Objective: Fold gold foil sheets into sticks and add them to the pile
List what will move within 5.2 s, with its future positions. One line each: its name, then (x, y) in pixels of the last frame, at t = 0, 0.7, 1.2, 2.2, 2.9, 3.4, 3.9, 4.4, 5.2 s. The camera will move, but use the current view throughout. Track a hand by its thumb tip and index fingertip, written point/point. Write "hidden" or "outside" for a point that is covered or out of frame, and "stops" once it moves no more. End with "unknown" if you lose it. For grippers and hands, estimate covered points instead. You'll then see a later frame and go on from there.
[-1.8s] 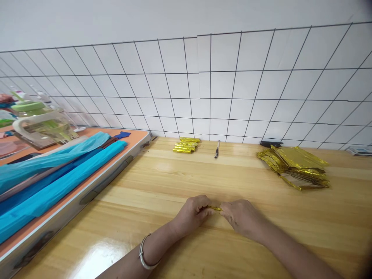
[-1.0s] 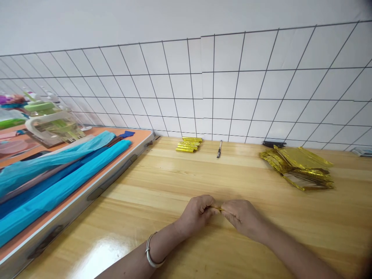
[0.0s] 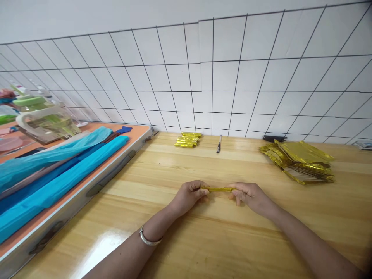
folded gold foil strip: (219, 189) (219, 185) (219, 186) (215, 187) (218, 187) (219, 192) (218, 197) (218, 199) (218, 191)
left hand: (210, 190)/(210, 192) (203, 185)/(203, 185) (199, 186)/(201, 188) (199, 183)/(200, 187) (201, 185)/(203, 187) (208, 191)/(208, 193) (213, 199)/(215, 201) (213, 197)/(212, 201) (207, 193)/(210, 192)
right hand: (234, 192)/(227, 192) (237, 187)/(231, 184) (237, 187)/(237, 192) (234, 191)/(239, 197) (236, 190)/(238, 195) (233, 193)/(235, 198) (226, 199)/(225, 205) (224, 200)/(224, 203) (230, 193)/(227, 195)

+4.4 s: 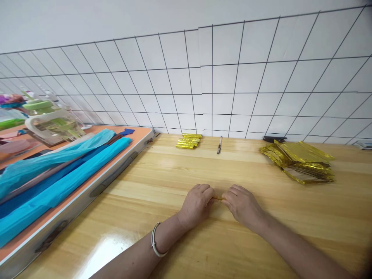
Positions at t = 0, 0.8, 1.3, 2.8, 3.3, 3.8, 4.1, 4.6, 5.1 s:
folded gold foil strip: (219, 198) (218, 191) (217, 187) (218, 189) (218, 187) (217, 191) (218, 200) (218, 198) (218, 191)
left hand: (213, 197)/(213, 201) (207, 193)/(210, 192) (202, 188)/(205, 189) (203, 189)/(203, 192) (205, 190)/(206, 185) (205, 192)/(207, 195) (216, 202)/(217, 202) (210, 197)/(210, 200) (205, 190)/(204, 193)
right hand: (224, 199)/(225, 203) (231, 193)/(227, 195) (234, 189)/(231, 192) (234, 190)/(233, 192) (231, 192)/(230, 186) (228, 195)/(227, 194) (224, 200)/(225, 206) (224, 199)/(226, 202) (231, 193)/(227, 195)

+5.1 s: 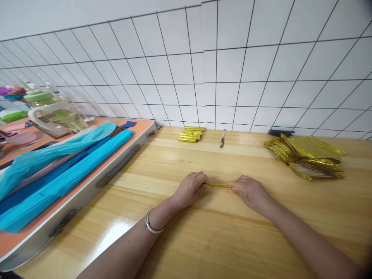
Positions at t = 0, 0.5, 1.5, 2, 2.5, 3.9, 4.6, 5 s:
folded gold foil strip: (220, 185) (222, 191) (221, 183) (221, 179) (221, 177) (221, 175) (222, 177) (223, 178)
left hand: (207, 184)/(206, 187) (217, 194)/(218, 192) (205, 186)/(210, 186) (205, 181)/(213, 175) (213, 180)/(216, 176) (214, 178)/(210, 172) (212, 176)/(211, 179) (213, 178)/(211, 184)
right hand: (234, 187)/(230, 189) (231, 192)/(227, 195) (239, 186)/(231, 185) (241, 184)/(231, 180) (237, 183)/(231, 172) (239, 180)/(235, 173) (241, 180)/(236, 175) (242, 179)/(237, 175)

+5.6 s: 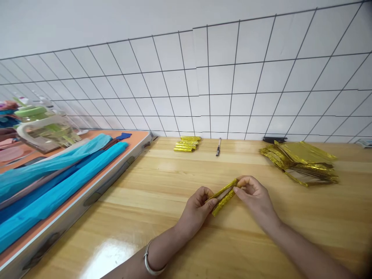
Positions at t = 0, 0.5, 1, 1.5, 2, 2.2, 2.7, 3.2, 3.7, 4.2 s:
left hand: (218, 199)/(213, 202) (220, 203)/(216, 205) (217, 200)/(215, 203) (220, 203)/(222, 198) (215, 197)/(217, 194) (214, 195)/(216, 193) (215, 198)/(217, 195) (217, 199)/(219, 198) stops
right hand: (235, 188)/(240, 187) (232, 191)/(237, 178) (236, 190)/(234, 177) (234, 190)/(231, 180) (236, 189)/(230, 180) (237, 189)/(230, 180) (238, 187)/(231, 180) (238, 187)/(231, 180) (234, 191)/(230, 178) (233, 193)/(231, 177)

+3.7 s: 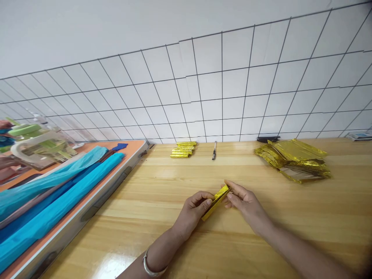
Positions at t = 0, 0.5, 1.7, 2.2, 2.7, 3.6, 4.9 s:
folded gold foil strip: (216, 202) (218, 202) (225, 188) (222, 188) (218, 183) (225, 190) (225, 189)
left hand: (213, 201)/(215, 200) (216, 203)/(216, 200) (228, 196)/(226, 190) (224, 198)/(221, 178) (216, 186)/(206, 179) (225, 199)/(225, 191) (223, 197)/(223, 190)
right hand: (229, 194)/(226, 181) (229, 196)/(226, 180) (232, 197)/(225, 180) (230, 198)/(223, 181) (232, 193)/(229, 178) (234, 190)/(234, 177) (236, 186)/(238, 185)

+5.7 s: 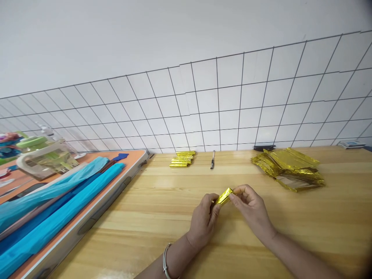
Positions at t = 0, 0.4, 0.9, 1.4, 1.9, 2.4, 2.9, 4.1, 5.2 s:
left hand: (219, 205)/(219, 200) (217, 203)/(217, 200) (217, 203)/(219, 201) (216, 201)/(218, 201) (215, 199)/(217, 202) (217, 200)/(217, 201) (219, 202)/(219, 202) (218, 202)/(219, 201) (219, 205)/(221, 201)

